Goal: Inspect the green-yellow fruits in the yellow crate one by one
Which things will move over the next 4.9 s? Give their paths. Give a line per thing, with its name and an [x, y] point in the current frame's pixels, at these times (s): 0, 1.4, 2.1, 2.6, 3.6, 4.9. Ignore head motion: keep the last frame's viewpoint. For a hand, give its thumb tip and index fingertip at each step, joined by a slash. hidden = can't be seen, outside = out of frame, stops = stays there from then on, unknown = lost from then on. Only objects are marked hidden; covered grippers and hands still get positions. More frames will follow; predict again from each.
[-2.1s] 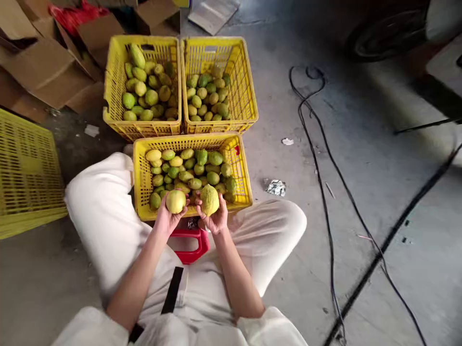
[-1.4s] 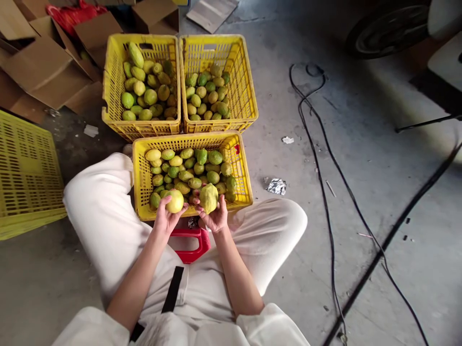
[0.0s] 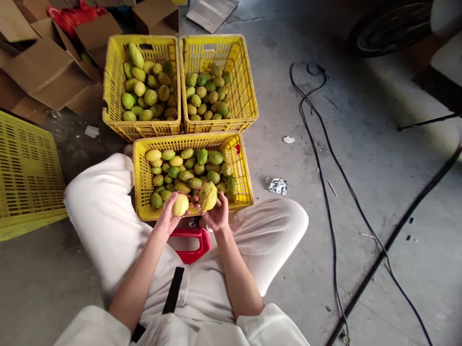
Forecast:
smooth yellow fruit: [180, 205] [179, 201] [177, 198] [173, 198] [176, 199] [183, 203]
left hand: [181, 191]/[182, 194] [179, 193]/[177, 192] [171, 187]/[177, 191] [166, 189]/[171, 189] [170, 187]/[177, 190] [184, 196]/[180, 194]
right hand: [214, 190]/[203, 187] [211, 192]/[202, 187] stops

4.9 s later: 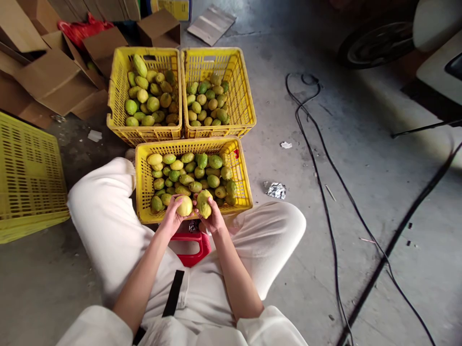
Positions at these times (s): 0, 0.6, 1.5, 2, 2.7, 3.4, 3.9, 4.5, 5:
left hand: [184, 199]/[181, 197] [175, 195]/[181, 194] [178, 196]/[183, 194] [183, 197]/[182, 200] [178, 194]/[178, 195] [174, 196]/[181, 196] [180, 195]/[181, 197] [174, 192]/[180, 195] [173, 194]/[181, 195]

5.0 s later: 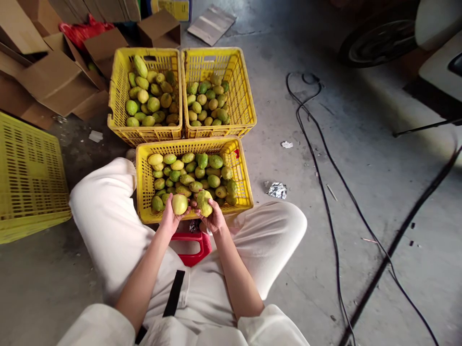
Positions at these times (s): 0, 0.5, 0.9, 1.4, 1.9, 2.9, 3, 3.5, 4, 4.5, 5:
left hand: [174, 194]/[182, 195] [181, 194]/[182, 195] [171, 193]/[172, 192] [183, 197]/[180, 196] [174, 193]/[180, 193] [179, 194]/[184, 197] [183, 196]/[184, 199] [176, 196]/[177, 195] [182, 196]/[183, 197] [183, 197]/[184, 197] [176, 195]/[182, 194]
right hand: [206, 196]/[202, 192] [209, 195]/[205, 193] [215, 193]/[204, 191] [211, 193]/[201, 196] [207, 195]/[203, 194] [214, 190]/[208, 190] [213, 191]/[208, 191] [215, 192]/[208, 188] [211, 191]/[203, 192] [207, 192]/[200, 190] [208, 198]/[204, 192]

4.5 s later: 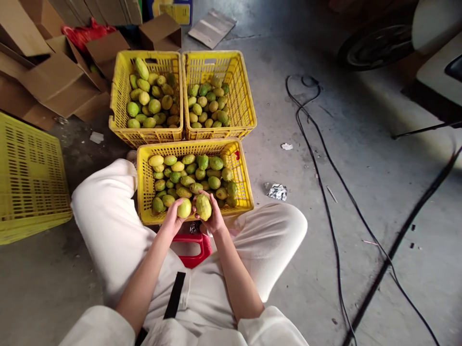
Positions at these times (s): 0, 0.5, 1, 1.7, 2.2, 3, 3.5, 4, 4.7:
smooth yellow fruit: [184, 209] [181, 206] [168, 211] [200, 101] hidden hidden hidden hidden hidden
wrinkled yellow-green fruit: [204, 207] [207, 209] [170, 152] hidden hidden hidden hidden hidden hidden
left hand: [183, 198]/[185, 199] [177, 196]/[183, 195] [163, 204]/[167, 205] [141, 137]/[169, 128] [183, 210]/[182, 210] [194, 215]/[195, 213] unknown
right hand: [208, 194]/[200, 192] [209, 199]/[205, 194] [195, 153]/[187, 160] [225, 205]/[218, 199] [212, 207]/[209, 208] [178, 208]/[172, 198] [161, 196]/[163, 190] unknown

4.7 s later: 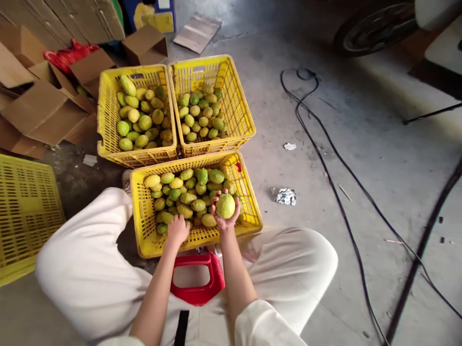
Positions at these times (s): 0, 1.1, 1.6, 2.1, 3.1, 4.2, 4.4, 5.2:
round pale green fruit: [225, 206] [221, 218] [233, 249] [224, 245] [216, 238] [210, 241] [217, 241] [211, 245]
large oblong green-yellow fruit: hidden [176, 218] [163, 256] [174, 248] [173, 247] [171, 248] [174, 244] [176, 243]
left hand: [186, 221]/[182, 215] [171, 207]/[178, 207] [155, 238]/[170, 230] [165, 235]/[173, 229] [164, 236]/[178, 231] [169, 246]/[175, 239] [167, 240]/[174, 228] [172, 238]/[177, 228]
right hand: [236, 198]/[226, 191] [230, 206]/[222, 202] [235, 231]/[224, 219] [234, 231]/[215, 221] [224, 231]/[209, 224] [223, 246]/[207, 224] [221, 240]/[208, 223] [219, 234]/[206, 224]

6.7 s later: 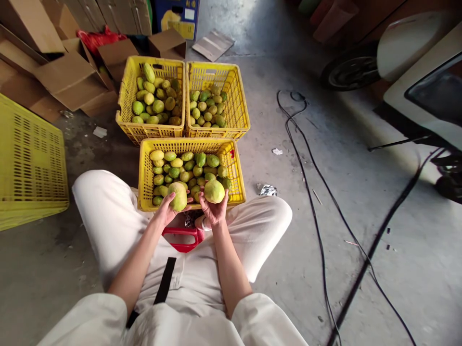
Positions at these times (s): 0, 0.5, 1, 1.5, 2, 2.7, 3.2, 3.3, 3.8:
round pale green fruit: [214, 191] [211, 194] [209, 195] [202, 197] [208, 199] [208, 201] [207, 197] [208, 200] [207, 193]
left hand: [176, 191]/[180, 186] [173, 188]/[181, 187] [170, 188]/[175, 186] [176, 190]/[178, 187] [170, 185]/[178, 182] [173, 189]/[177, 187] [169, 185]/[176, 183] [172, 187]/[177, 185] [174, 188]/[180, 188]
right hand: [219, 185]/[207, 181] [219, 187]/[209, 179] [215, 186]/[207, 183] [209, 187]/[202, 185] [212, 188]/[204, 184] [210, 187]/[203, 188] [213, 188]/[205, 182] [211, 187]/[203, 184] [215, 186]/[206, 182]

